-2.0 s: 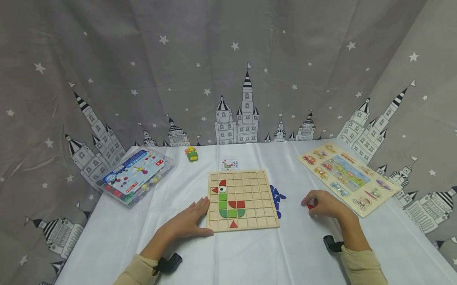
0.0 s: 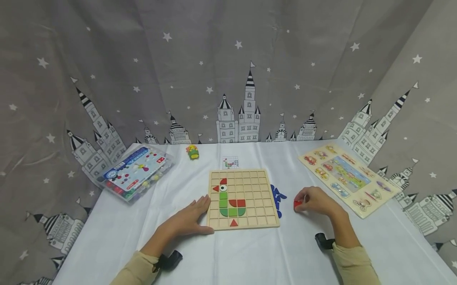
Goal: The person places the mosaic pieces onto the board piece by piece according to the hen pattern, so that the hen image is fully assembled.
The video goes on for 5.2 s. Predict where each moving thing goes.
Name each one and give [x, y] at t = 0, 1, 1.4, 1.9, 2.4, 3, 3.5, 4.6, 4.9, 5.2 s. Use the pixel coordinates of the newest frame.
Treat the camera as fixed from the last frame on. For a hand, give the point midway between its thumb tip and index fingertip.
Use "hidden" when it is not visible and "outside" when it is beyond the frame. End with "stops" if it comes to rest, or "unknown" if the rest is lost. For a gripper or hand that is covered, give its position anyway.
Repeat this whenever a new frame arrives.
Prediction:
red quarter-circle mosaic piece: [297, 204] [257, 195] [251, 200] stops
right hand: [286, 205] [246, 199] [241, 202] [240, 204] [239, 203] [242, 199] [263, 189] [274, 196] stops

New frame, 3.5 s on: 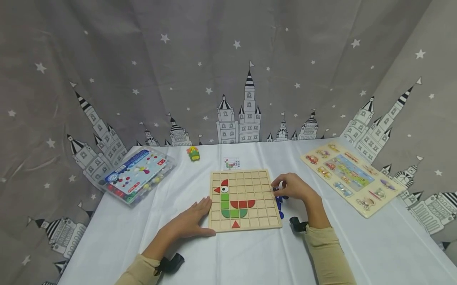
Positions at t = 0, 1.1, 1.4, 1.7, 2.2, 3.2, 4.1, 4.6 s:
blue half-round mosaic piece: [283, 196] [284, 194] [284, 194] [284, 194] [282, 192] [252, 196] stops
right hand: [264, 190] [276, 196] [275, 196] [276, 196] [273, 194] [243, 198] [242, 198] [256, 192]

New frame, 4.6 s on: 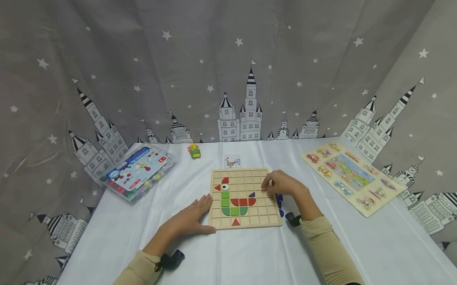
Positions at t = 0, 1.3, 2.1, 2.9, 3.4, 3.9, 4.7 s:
blue half-round mosaic piece: hidden [280, 189] [281, 190] [260, 186] stops
right hand: [257, 190] [276, 195] [274, 193] [252, 188] [250, 190] [250, 190] [259, 188]

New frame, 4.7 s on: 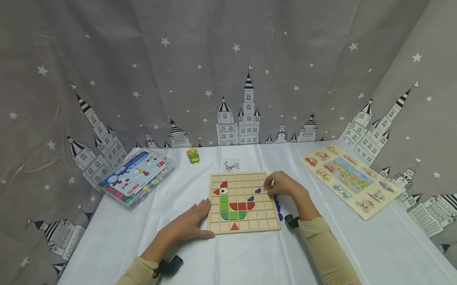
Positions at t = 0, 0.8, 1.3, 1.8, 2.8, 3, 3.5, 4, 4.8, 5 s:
blue half-round mosaic piece: hidden [277, 192] [279, 190] [278, 190] [264, 193] [260, 196] stops
right hand: [258, 191] [270, 193] [271, 191] [270, 191] [255, 195] [251, 198] [250, 199] [250, 199] [266, 188] [265, 189]

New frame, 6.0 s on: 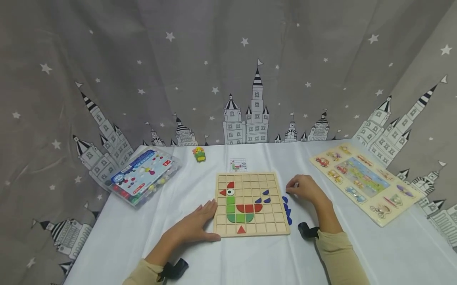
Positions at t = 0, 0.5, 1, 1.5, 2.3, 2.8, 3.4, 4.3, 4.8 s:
blue half-round mosaic piece: [290, 192] [291, 192] [293, 192] [293, 194] [270, 206] stops
right hand: [278, 191] [281, 194] [284, 195] [284, 195] [262, 207] [260, 212] [259, 213] [264, 205] [279, 199]

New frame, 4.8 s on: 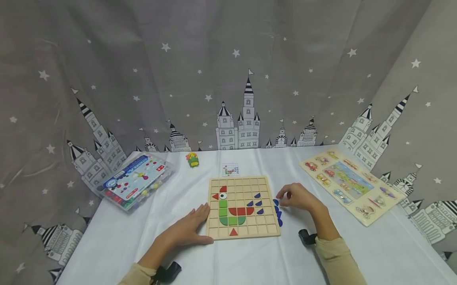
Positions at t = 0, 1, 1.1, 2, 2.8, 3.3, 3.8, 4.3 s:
blue half-round mosaic piece: [276, 202] [280, 204] [280, 205] [280, 205] [278, 200] [266, 194] stops
right hand: [270, 201] [273, 205] [272, 205] [273, 206] [270, 202] [259, 196] [255, 196] [255, 196]

